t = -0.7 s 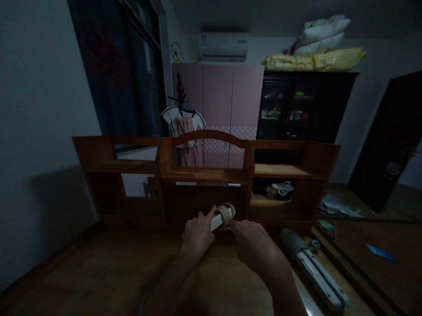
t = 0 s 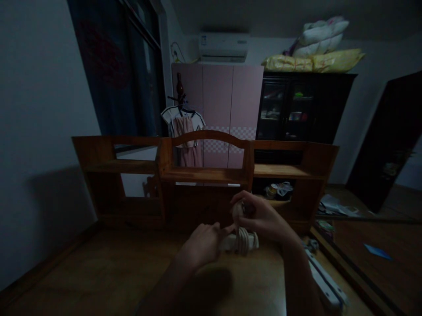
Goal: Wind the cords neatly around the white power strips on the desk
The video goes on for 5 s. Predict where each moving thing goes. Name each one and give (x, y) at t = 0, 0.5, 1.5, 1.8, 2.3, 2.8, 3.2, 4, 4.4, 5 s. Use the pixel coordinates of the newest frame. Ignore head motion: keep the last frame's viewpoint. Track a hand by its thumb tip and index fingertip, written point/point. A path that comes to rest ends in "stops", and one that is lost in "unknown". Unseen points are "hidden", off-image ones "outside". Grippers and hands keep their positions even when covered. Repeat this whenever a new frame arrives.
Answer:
white power strip with cream cord: (234, 242) (257, 265) (241, 228) (236, 224) (232, 220) (231, 221) (232, 221) (227, 217) stops
left hand: (216, 247)/(234, 229) (235, 261)/(243, 255) (251, 227)/(247, 213) (239, 212)/(245, 215) (233, 210)/(243, 216) (232, 207)/(241, 217) (235, 211)/(242, 217) (241, 225)/(238, 221) (241, 220)/(239, 218) (237, 213)/(240, 219)
right hand: (241, 218)/(232, 207) (242, 215)/(245, 218) unknown

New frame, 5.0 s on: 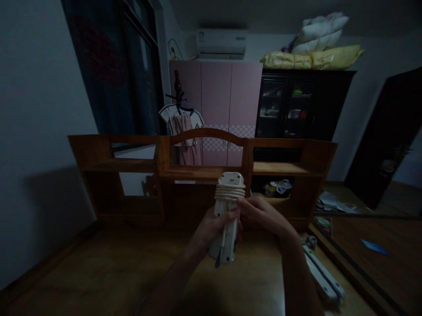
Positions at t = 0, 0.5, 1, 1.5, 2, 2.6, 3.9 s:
white power strip with cream cord: (227, 217) (223, 214) (226, 216) (228, 215) (228, 213) (227, 212) (264, 261)
left hand: (237, 210)/(239, 216) (235, 208)/(236, 210) (230, 207)/(235, 213) (233, 211)/(238, 216) (241, 220)/(239, 217) (241, 219)/(237, 210) (274, 250)/(262, 244)
right hand: (239, 201)/(242, 219) (236, 199)/(247, 215) (234, 201)/(248, 218) (238, 206)/(251, 220) (240, 211)/(236, 208) (240, 213)/(236, 208) (282, 269)/(278, 263)

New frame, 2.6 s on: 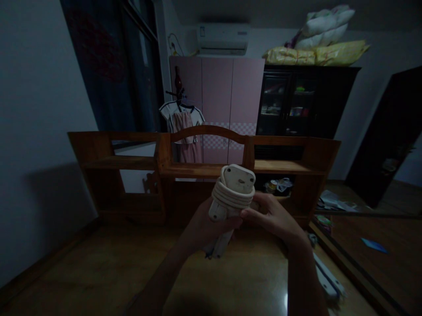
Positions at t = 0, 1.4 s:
white power strip with cream cord: (228, 210) (264, 258)
left hand: (242, 218)/(238, 209) (275, 248)/(262, 242)
right hand: (241, 212)/(237, 206) (282, 267)/(279, 261)

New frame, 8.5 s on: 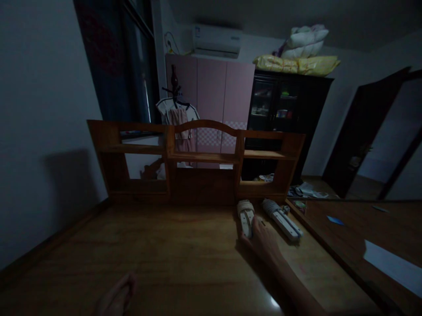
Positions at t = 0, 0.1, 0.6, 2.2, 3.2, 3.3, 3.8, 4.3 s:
white power strip with cream cord: (247, 219) (243, 220) (184, 224) (86, 245) stops
white power strip with gray cord: (282, 220) (282, 220) (282, 220) (278, 217) (277, 216) (277, 217) (240, 222) (140, 222)
left hand: (129, 284)/(132, 280) (130, 284)/(133, 282) (130, 285)/(131, 292) (128, 285)/(134, 285) (128, 285)/(134, 288) (128, 284)/(134, 288) (129, 284)/(135, 284) (127, 282)/(133, 287)
right hand: (246, 232)/(253, 222) (242, 233)/(249, 219) (178, 243)/(185, 220) (277, 221)/(283, 213) (276, 221)/(277, 206) (277, 221)/(278, 206) (241, 231)/(242, 211) (134, 230)/(148, 209)

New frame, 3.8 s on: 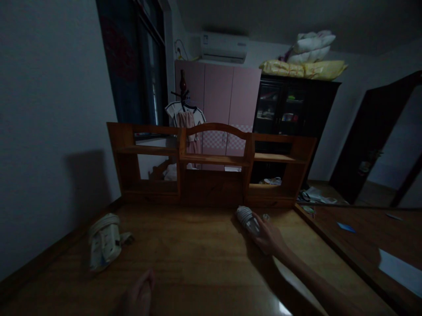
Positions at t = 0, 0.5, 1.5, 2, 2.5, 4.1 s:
white power strip with gray cord: (252, 225) (154, 221) stops
left hand: (148, 281)/(153, 282) (146, 280)/(152, 285) (209, 212)/(213, 214) (205, 212)/(207, 212) (203, 210)/(205, 211) (166, 216)/(155, 214)
right hand: (253, 234)/(253, 214) (150, 228)/(162, 209) (266, 213)/(262, 212) (259, 220)/(253, 219) (259, 223)/(253, 222) (265, 222)/(259, 219)

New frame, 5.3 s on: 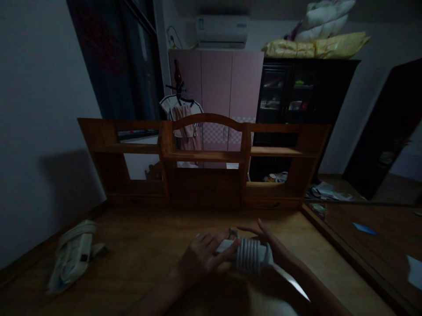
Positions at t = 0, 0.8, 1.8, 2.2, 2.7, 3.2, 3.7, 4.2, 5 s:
white power strip with gray cord: (237, 252) (227, 237) (246, 262) (214, 221) (205, 218) (220, 228) (225, 239) (232, 249) (219, 228)
left hand: (219, 252)/(236, 246) (219, 247)/(224, 223) (221, 259)/(234, 244) (213, 234)/(205, 215) (209, 228)/(201, 226) (216, 246)/(210, 220) (215, 255)/(219, 227) (221, 264)/(227, 236) (215, 243)/(211, 220)
right hand: (259, 221)/(241, 230) (255, 232)/(255, 226) (261, 227)/(262, 234) (264, 225)/(263, 233) (262, 227)/(262, 233) (269, 217)/(269, 227) (270, 218)/(268, 225) (272, 219)/(279, 208) (260, 227)/(255, 224)

